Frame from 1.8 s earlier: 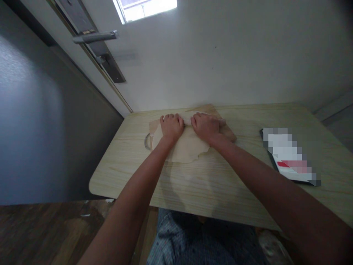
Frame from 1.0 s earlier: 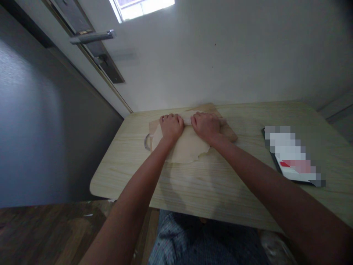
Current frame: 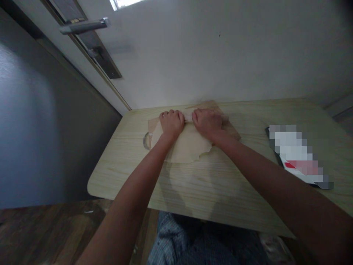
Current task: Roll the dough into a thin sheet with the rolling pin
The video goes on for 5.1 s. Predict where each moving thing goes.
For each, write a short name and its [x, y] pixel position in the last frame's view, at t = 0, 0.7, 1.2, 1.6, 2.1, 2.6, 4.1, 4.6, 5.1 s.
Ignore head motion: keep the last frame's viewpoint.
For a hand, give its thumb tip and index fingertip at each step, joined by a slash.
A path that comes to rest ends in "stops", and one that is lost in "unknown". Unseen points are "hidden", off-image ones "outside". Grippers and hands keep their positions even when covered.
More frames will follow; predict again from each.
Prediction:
wooden rolling pin: [194, 117] [194, 114] [193, 111] [193, 110] [194, 108] [194, 114] stops
pale dough sheet: [184, 138] [184, 136] [183, 135] [182, 134] stops
left hand: [181, 112]/[179, 116] [181, 106]/[178, 111] [180, 102]/[178, 107] [180, 99]/[177, 104] [180, 99]/[177, 104] [181, 108]/[178, 112] [180, 113]/[176, 114] [180, 112]/[178, 114] [181, 110]/[179, 114]
right hand: [194, 113]/[197, 116] [194, 107]/[196, 110] [193, 102]/[196, 106] [192, 99]/[196, 103] [193, 98]/[196, 102] [192, 108]/[195, 112] stops

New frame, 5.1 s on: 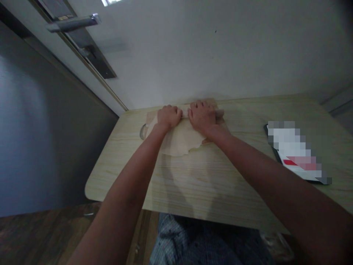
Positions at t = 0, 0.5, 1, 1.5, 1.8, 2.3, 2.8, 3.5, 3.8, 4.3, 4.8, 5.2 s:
wooden rolling pin: [191, 114] [192, 111] [191, 107] [192, 106] [191, 106] [193, 113] [192, 118] [197, 136] [197, 134] [196, 125] [195, 118] [194, 119]
pale dough sheet: [178, 132] [179, 131] [180, 131] [180, 131] [179, 130] [177, 129] [177, 129] [180, 148] [180, 149] [183, 151] stops
wooden cutting board with metal handle: [185, 126] [185, 126] [185, 126] [185, 126] [185, 126] [185, 126] [184, 126] [188, 144] stops
left hand: [179, 109]/[177, 113] [180, 105]/[176, 105] [180, 97]/[176, 102] [178, 97]/[175, 101] [179, 100]/[177, 104] [181, 110]/[178, 113] [184, 119]/[177, 116] [197, 144]/[187, 130] [196, 138]/[189, 123] [191, 115]/[186, 118] [189, 108]/[185, 112] [187, 109]/[183, 114]
right hand: [190, 110]/[192, 109] [190, 105]/[192, 106] [189, 98]/[192, 101] [189, 95]/[193, 99] [188, 99]/[193, 104] [190, 111]/[192, 113] [190, 122]/[191, 114] [199, 144]/[196, 131] [197, 139]/[195, 126] [195, 117]/[196, 119] [194, 108]/[196, 109] [195, 109]/[197, 111]

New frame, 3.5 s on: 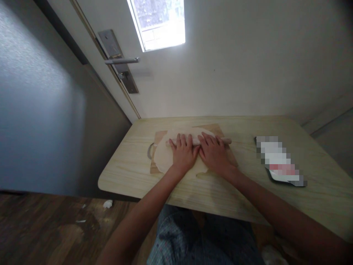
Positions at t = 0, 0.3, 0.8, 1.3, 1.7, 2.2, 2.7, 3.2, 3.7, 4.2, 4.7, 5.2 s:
wooden rolling pin: [199, 141] [199, 140] [199, 134] [198, 129] [197, 130] [198, 133] [198, 135] [197, 130] [196, 129] [196, 131] [197, 135] [196, 132]
pale dough sheet: [184, 151] [185, 152] [186, 155] stops
left hand: [199, 148]/[191, 136] [198, 143]/[193, 131] [195, 125]/[190, 128] [193, 120]/[190, 123] [192, 120]/[188, 124] [192, 128]/[188, 131] [195, 129]/[188, 128] [192, 121]/[189, 123] [188, 117]/[186, 120] [191, 124]/[187, 129] [192, 131]/[188, 133] [191, 124]/[188, 129]
right hand: [200, 148]/[198, 138] [199, 144]/[197, 134] [198, 127]/[199, 129] [197, 120]/[198, 122] [198, 121]/[199, 123] [198, 128]/[199, 131] [199, 129]/[199, 131] [198, 121]/[200, 125] [196, 118]/[198, 122] [198, 126]/[200, 129] [199, 133]/[201, 132] [198, 125]/[199, 128]

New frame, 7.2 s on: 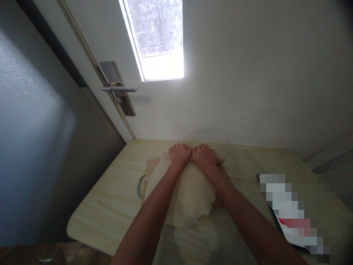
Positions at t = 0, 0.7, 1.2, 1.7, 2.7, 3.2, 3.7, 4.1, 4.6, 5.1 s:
left hand: [187, 147]/[184, 149] [187, 141]/[184, 143] [187, 143]/[184, 146] [187, 153]/[184, 154] [188, 151]/[185, 153] [189, 143]/[185, 146] [188, 141]/[185, 143] [189, 145]/[185, 149] [190, 158]/[186, 152] [169, 184]/[164, 168]
right hand: [195, 149]/[196, 153] [195, 143]/[196, 147] [195, 146]/[197, 149] [195, 156]/[195, 158] [194, 155]/[195, 157] [195, 144]/[197, 146] [195, 142]/[196, 145] [196, 148]/[196, 151] [193, 159]/[195, 159] [195, 166]/[193, 160]

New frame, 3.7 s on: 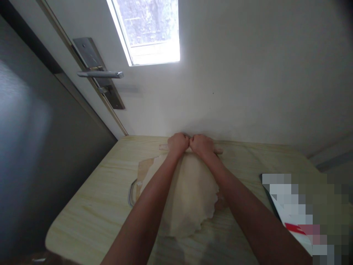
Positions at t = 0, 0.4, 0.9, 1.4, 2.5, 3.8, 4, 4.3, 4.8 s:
wooden rolling pin: [191, 149] [191, 152] [189, 161] [189, 161] [199, 153] [211, 148] [209, 149] [206, 154] [208, 153]
pale dough sheet: [180, 192] [179, 191] [177, 193] [178, 195] [176, 190] [171, 204] [170, 203] [179, 197] [181, 197]
left hand: [185, 137]/[182, 140] [186, 143]/[182, 147] [187, 157]/[183, 150] [163, 187]/[158, 169] [145, 172]/[148, 168] [153, 217]/[157, 206] [155, 214]/[157, 204] [168, 206]/[165, 195] [178, 214]/[167, 198]
right hand: [192, 138]/[194, 142] [193, 145]/[194, 148] [191, 159]/[193, 158] [193, 166]/[191, 159] [203, 158]/[202, 151] [215, 157]/[215, 148] [213, 157]/[214, 149] [207, 160]/[207, 152] [209, 158]/[209, 152]

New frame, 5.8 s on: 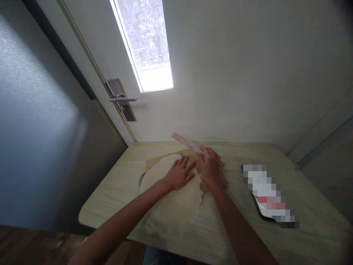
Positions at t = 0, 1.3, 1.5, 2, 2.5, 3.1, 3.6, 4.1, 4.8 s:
wooden rolling pin: [197, 149] [200, 151] [201, 155] [202, 156] [201, 156] [193, 158] [183, 163] [186, 165] [187, 157]
pale dough sheet: [172, 193] [172, 192] [172, 193] [173, 192] [180, 195] [179, 197] [179, 198] [178, 197] [181, 198]
left hand: [194, 176]/[195, 163] [172, 181]/[171, 167] [164, 180]/[162, 167] [165, 180]/[164, 166] [177, 180]/[175, 165] [174, 178]/[174, 166] [172, 169]/[170, 163] [179, 158]/[178, 155] [179, 143]/[176, 147]
right hand: [199, 152]/[199, 148] [202, 154]/[201, 149] [202, 156]/[201, 152] [201, 157]/[202, 153] [200, 158]/[201, 154] [193, 160]/[193, 156] [190, 165]/[189, 161] [194, 161]/[194, 155] [193, 149]/[195, 145]

